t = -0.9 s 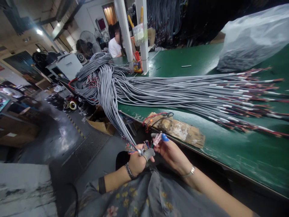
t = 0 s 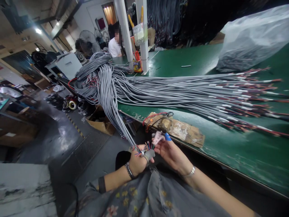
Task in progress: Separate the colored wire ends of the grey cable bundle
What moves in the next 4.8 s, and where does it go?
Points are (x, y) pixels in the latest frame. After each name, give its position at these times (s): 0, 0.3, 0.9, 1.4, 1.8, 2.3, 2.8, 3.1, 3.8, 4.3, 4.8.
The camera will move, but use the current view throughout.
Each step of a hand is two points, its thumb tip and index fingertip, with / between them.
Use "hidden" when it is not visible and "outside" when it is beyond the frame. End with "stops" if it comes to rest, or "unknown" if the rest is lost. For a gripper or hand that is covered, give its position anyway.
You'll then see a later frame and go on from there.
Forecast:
left hand: (155, 149)/(152, 159) (154, 153)/(152, 161) (152, 150)/(149, 160) (156, 148)/(153, 157) (154, 149)/(151, 159) (155, 150)/(151, 159) (153, 147)/(152, 155) (153, 146)/(153, 153) (153, 149)/(151, 158) (156, 147)/(153, 156) (156, 147)/(153, 156)
right hand: (164, 134)/(155, 137) (156, 148)/(152, 151) (157, 146)/(153, 148) (159, 138)/(154, 143) (151, 147)/(152, 149) (150, 147)/(150, 149) (159, 137)/(156, 142) (163, 133)/(154, 139) (164, 133)/(154, 136) (164, 133)/(154, 140) (162, 133)/(153, 135)

